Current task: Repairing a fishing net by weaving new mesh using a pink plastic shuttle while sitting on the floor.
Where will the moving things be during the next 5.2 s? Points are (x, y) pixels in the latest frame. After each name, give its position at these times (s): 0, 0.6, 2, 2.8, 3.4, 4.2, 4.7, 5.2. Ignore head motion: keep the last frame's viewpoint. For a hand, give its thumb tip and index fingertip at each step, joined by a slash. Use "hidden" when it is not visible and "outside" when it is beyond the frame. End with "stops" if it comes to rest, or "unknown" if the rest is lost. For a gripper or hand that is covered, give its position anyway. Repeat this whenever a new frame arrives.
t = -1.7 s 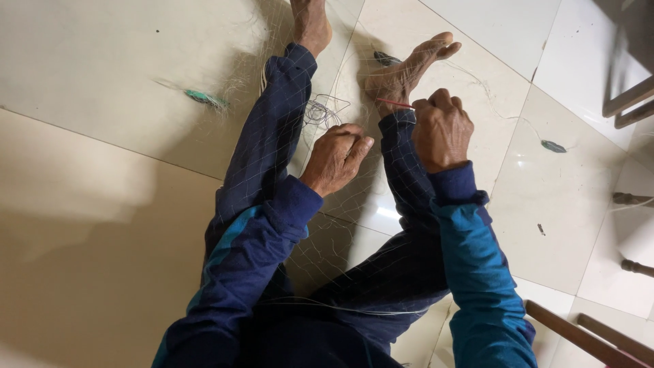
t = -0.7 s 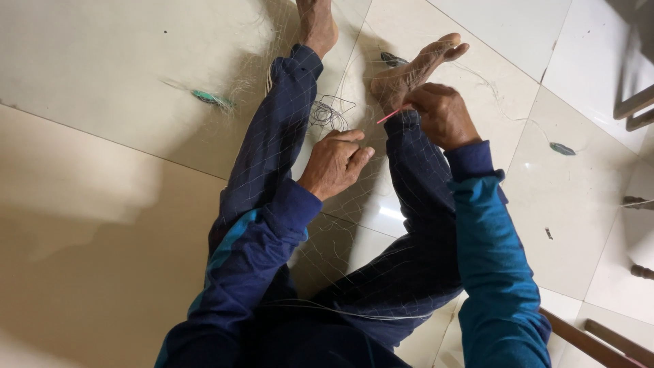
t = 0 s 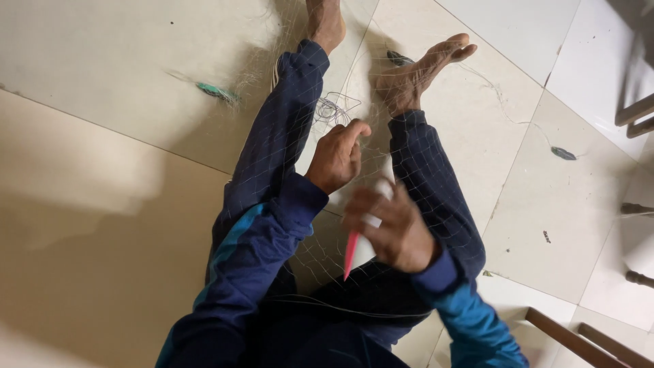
pink plastic netting shuttle: (355, 235) (315, 257) (406, 136) (384, 104) (422, 133) (397, 147) (286, 263) (274, 215)
left hand: (354, 144)/(368, 133) (366, 130)/(375, 123) (380, 126)/(380, 125) (384, 128)/(388, 126) (383, 127)/(385, 128) (381, 130)/(388, 129) (378, 127)/(381, 129) (375, 128)/(376, 122)
right hand: (360, 230)/(341, 214) (322, 252)/(307, 244) (414, 137)/(408, 128) (390, 111)/(389, 105) (429, 126)/(420, 132) (392, 149)/(385, 149) (302, 259)/(279, 253) (315, 183)/(314, 171)

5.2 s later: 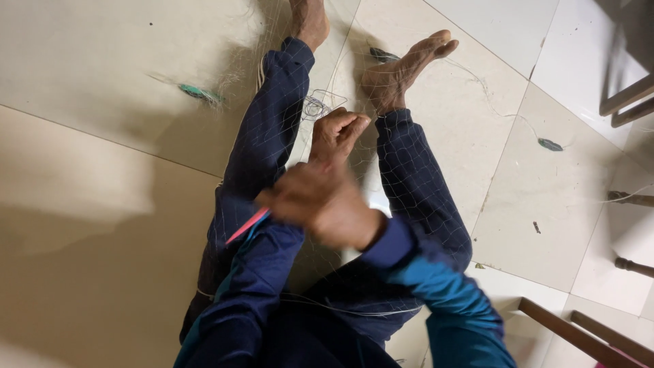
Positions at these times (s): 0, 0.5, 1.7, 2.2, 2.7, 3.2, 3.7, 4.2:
pink plastic netting shuttle: (263, 213) (405, 100) (329, 201) (430, 207) (514, 181) (510, 181) (508, 183) (494, 189)
clear nylon fishing net: (337, 184) (333, 190) (330, 190) (329, 196) (325, 188) (322, 187) (319, 188) (323, 183)
left hand: (360, 123)/(361, 117) (348, 103)/(364, 117) (348, 100)/(365, 117) (359, 133)/(369, 109) (395, 206)/(398, 198) (396, 197)/(402, 192) (390, 182)/(397, 176) (376, 121)/(368, 108)
right hand: (302, 179)/(300, 167) (412, 96)/(405, 98) (336, 197)/(332, 191) (420, 212)/(429, 208) (523, 177)/(530, 175) (521, 178)/(526, 175) (519, 180)/(525, 177) (503, 187)/(503, 182)

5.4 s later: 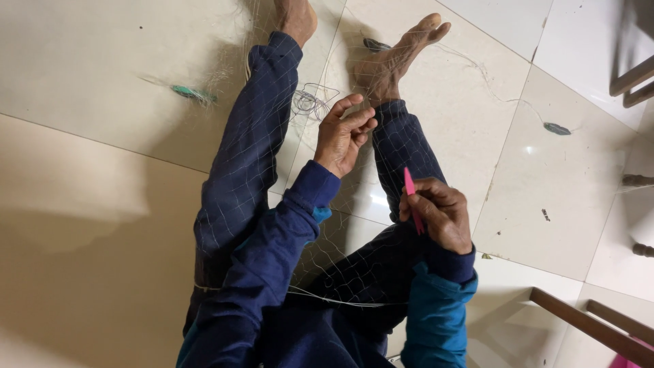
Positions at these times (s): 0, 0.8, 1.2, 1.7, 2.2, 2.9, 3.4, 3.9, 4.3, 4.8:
pink plastic netting shuttle: (413, 200) (398, 91) (375, 114) (331, 197) (328, 195) (324, 195) (317, 189) (295, 189) (297, 190) (271, 194)
left hand: (368, 113)/(359, 98) (367, 118)/(363, 99) (358, 114)/(356, 98) (353, 107)/(351, 89) (350, 111)/(351, 88) (352, 110)/(352, 84) (350, 122)/(350, 106) (358, 125)/(363, 125) (347, 121)/(351, 117) (363, 127)/(362, 117)
right hand: (413, 195)/(408, 191) (401, 90)/(391, 92) (382, 115)/(365, 117) (330, 200)/(313, 198) (329, 200)/(307, 195) (327, 206)/(306, 196) (321, 191)/(303, 188) (305, 185)/(282, 184) (298, 190)/(276, 191) (273, 192)/(255, 190)

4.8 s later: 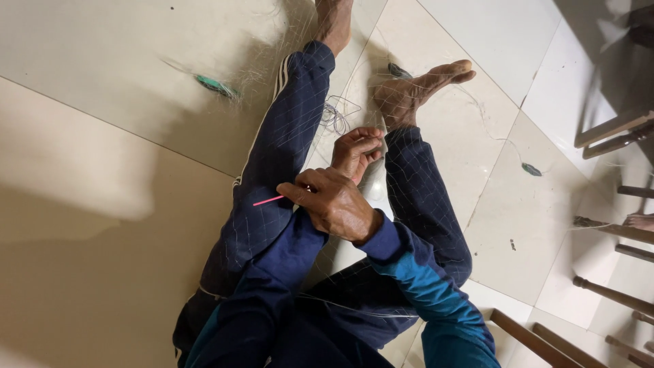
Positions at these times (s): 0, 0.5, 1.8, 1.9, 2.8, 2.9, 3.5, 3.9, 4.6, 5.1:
pink plastic netting shuttle: (298, 193) (288, 175) (417, 154) (417, 154) (394, 129) (392, 130) (426, 142) (462, 138) (447, 139) (443, 139)
clear nylon fishing net: (339, 192) (342, 195) (349, 202) (350, 200) (347, 199) (347, 200) stops
left hand: (377, 142)/(376, 133) (381, 141)/(374, 133) (389, 141)/(378, 137) (390, 143)/(379, 138) (391, 149)/(385, 144) stops
right hand: (301, 192)/(282, 187) (291, 174)/(274, 167) (416, 153)/(414, 146) (416, 157)/(412, 151) (394, 135)/(397, 128) (389, 134)/(393, 129) (424, 138)/(416, 136) (463, 133)/(458, 132) (437, 136)/(424, 138) (430, 139)/(419, 140)

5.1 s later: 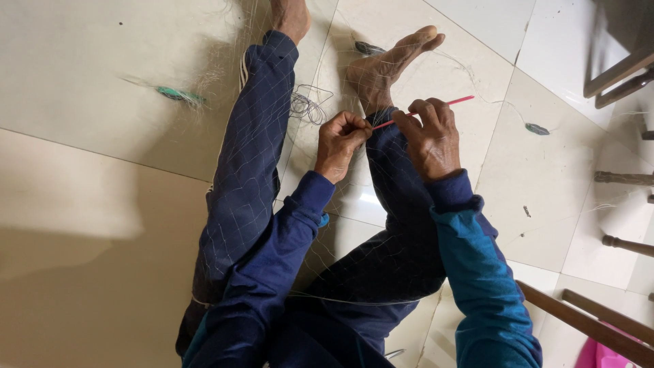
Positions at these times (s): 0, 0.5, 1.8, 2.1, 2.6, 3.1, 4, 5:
pink plastic netting shuttle: (421, 112) (403, 113) (327, 234) (313, 232) (281, 184) (398, 91) (344, 146) (372, 218)
left hand: (371, 132)/(364, 128) (371, 136)/(370, 130) (368, 132)/(357, 126) (364, 133)/(353, 126) (366, 140)/(352, 125) (348, 116)/(344, 124) (346, 113)/(346, 123) (369, 132)/(352, 123)
right hand: (408, 115)/(397, 117) (389, 125)/(386, 129) (317, 241)/(291, 234) (300, 239)/(283, 218) (280, 190)/(269, 171) (404, 89)/(386, 91) (347, 152)/(343, 152) (371, 216)/(370, 206)

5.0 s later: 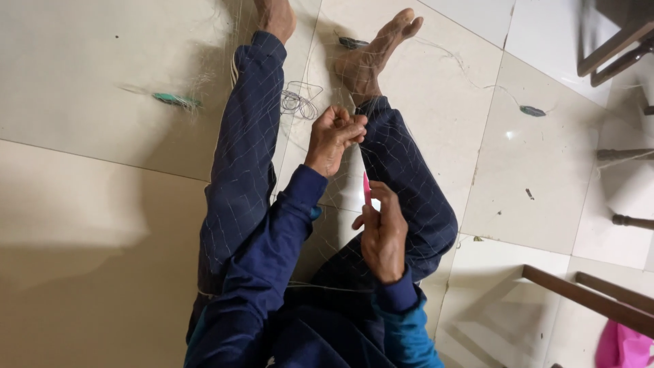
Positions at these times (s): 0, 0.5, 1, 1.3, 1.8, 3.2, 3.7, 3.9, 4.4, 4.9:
pink plastic netting shuttle: (369, 204) (380, 208) (390, 210) (394, 192) (368, 188) (361, 185) (366, 185) (365, 185) (418, 200) (255, 276)
left hand: (362, 122)/(345, 116) (359, 117)/(344, 117) (360, 117)/(345, 117) (353, 114)/(339, 115) (350, 109)/(337, 110) (351, 99)/(337, 98) (350, 98)/(335, 98) (350, 99)/(335, 99) (343, 103)/(331, 102) (354, 122)/(351, 107)
right hand: (368, 202)/(366, 193) (377, 214)/(369, 207) (382, 214)/(377, 217) (404, 196)/(396, 188) (376, 203)/(363, 196) (361, 190)/(353, 189) (363, 189)/(360, 193) (363, 186)/(362, 200) (408, 198)/(402, 191) (280, 269)/(248, 256)

